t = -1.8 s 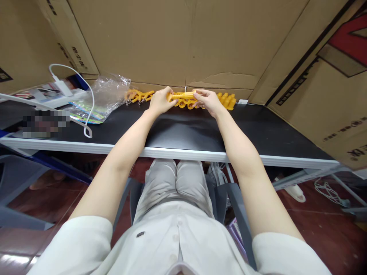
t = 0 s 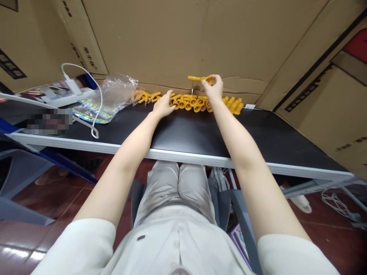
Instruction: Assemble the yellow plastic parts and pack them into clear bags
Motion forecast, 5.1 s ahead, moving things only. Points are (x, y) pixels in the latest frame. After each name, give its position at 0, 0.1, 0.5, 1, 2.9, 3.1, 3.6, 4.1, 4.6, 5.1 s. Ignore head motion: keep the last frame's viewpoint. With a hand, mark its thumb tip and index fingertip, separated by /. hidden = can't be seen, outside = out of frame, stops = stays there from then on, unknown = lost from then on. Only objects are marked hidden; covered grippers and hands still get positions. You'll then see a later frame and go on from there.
yellow corkscrew with sleeve: (203, 79) (200, 80) (185, 96) hidden hidden hidden hidden hidden hidden hidden
yellow T-handle corkscrew: hidden hidden hidden hidden (144, 95) (151, 94) (162, 104) (165, 108) (166, 94) (177, 104)
yellow plastic corkscrew sleeve: hidden hidden hidden hidden hidden hidden hidden hidden (228, 101) (200, 107)
left hand: (175, 108)/(174, 92) (174, 108)/(174, 93) (172, 108)/(173, 102) (173, 109)/(174, 108) (152, 87)/(151, 87) (152, 79)/(152, 77) (163, 95)/(162, 94) (168, 108)/(166, 110) (170, 101)/(167, 94) (173, 108)/(175, 101)
right hand: (197, 75)/(200, 74) (193, 80)/(197, 77) (183, 97)/(191, 94) (229, 107)/(232, 104) unknown

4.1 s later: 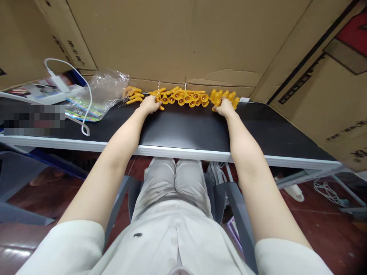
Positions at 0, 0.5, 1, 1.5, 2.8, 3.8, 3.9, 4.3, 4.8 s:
yellow T-handle corkscrew: (158, 104) (158, 89) (170, 99) (170, 100) (172, 97) (176, 88) stops
yellow plastic corkscrew sleeve: hidden (222, 94) (193, 102) (195, 101) (189, 97) (194, 89) stops
left hand: (161, 104)/(159, 105) (162, 96)/(160, 89) (166, 103)/(168, 97) (166, 104)/(169, 98) (170, 100)/(173, 94) (177, 94)/(180, 85) (177, 94)/(181, 84) (177, 95)/(180, 86) (177, 96)/(178, 87)
right hand: (214, 109)/(218, 102) (219, 101)/(222, 93) (192, 107)/(191, 100) (197, 105)/(196, 99) (186, 85)/(194, 99) (194, 79)/(197, 92) (197, 75)/(196, 91) (201, 74)/(198, 96) (188, 90)/(194, 88)

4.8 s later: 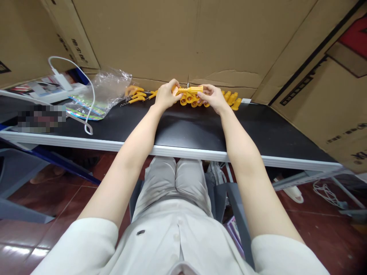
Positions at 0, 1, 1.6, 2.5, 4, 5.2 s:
yellow T-handle corkscrew: (177, 90) (182, 81) (181, 90) hidden hidden hidden
yellow T-handle corkscrew: hidden hidden hidden (138, 96) (161, 84) (175, 94)
yellow plastic corkscrew sleeve: hidden hidden hidden (236, 102) (190, 93) (192, 94)
left hand: (180, 95)/(180, 87) (176, 96)/(173, 75) (168, 99)/(170, 98) (152, 106)/(142, 95) (158, 77)/(159, 82) (174, 98)/(177, 93)
right hand: (191, 90)/(196, 88) (190, 83)/(196, 80) (192, 99)/(189, 86) (227, 108)/(229, 106) (187, 103)/(189, 93) (190, 89)/(197, 94)

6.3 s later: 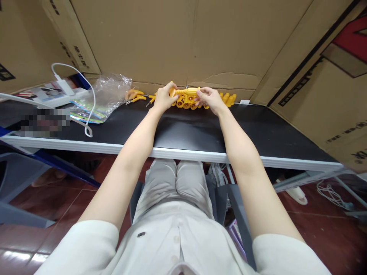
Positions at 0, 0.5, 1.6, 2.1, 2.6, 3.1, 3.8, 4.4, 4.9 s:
yellow T-handle corkscrew: (175, 92) (175, 91) (176, 91) (179, 91) (184, 82) (184, 89) hidden hidden hidden
yellow T-handle corkscrew: hidden hidden hidden hidden hidden hidden (142, 98) (152, 92) (160, 98)
left hand: (176, 97)/(178, 89) (178, 97)/(178, 90) (178, 97)/(181, 89) (185, 100)/(182, 82) (165, 100)/(166, 93) (164, 102)/(162, 95) (158, 109)/(156, 102) (154, 91)/(157, 86) (161, 102)/(161, 102)
right hand: (190, 87)/(194, 92) (193, 78)/(196, 94) (196, 74)/(196, 95) (199, 80)/(200, 89) (184, 89)/(186, 87) (193, 89)/(193, 89) (215, 97)/(218, 96) (216, 101)/(217, 100) (214, 108)/(217, 106)

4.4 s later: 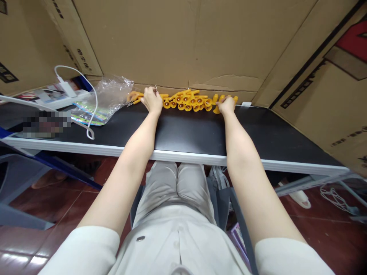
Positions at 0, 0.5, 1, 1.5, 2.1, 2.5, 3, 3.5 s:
yellow T-handle corkscrew: (154, 95) (161, 100) (172, 96) (178, 100) stops
yellow plastic corkscrew sleeve: (218, 108) (220, 107) (207, 96) (200, 99) (195, 99) stops
left hand: (156, 94)/(158, 89) (162, 105)/(162, 104) (174, 97)/(175, 95) (179, 102)/(177, 102) (180, 102)/(180, 98) (178, 104)/(180, 96) (175, 102)/(177, 95) (178, 101)/(180, 93)
right hand: (217, 104)/(218, 103) (215, 111)/(218, 108) (208, 101)/(207, 95) (203, 102)/(200, 98) (198, 103)/(193, 98) (194, 105)/(190, 96) (191, 94)/(197, 99) (199, 82)/(194, 99)

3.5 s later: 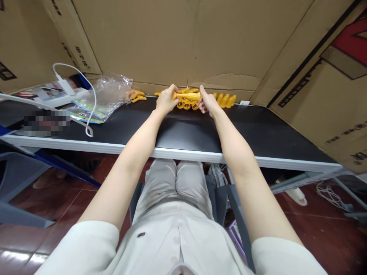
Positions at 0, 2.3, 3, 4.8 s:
yellow T-handle corkscrew: (177, 95) (198, 85) (200, 92) hidden
yellow plastic corkscrew sleeve: (194, 96) (207, 91) (204, 97) (204, 97)
left hand: (177, 99)/(179, 91) (174, 104)/(176, 93) (174, 103)/(177, 97) (143, 101)/(134, 103)
right hand: (198, 81)/(192, 97) (199, 91)/(202, 84) (216, 97)/(217, 89) (215, 107)/(219, 104)

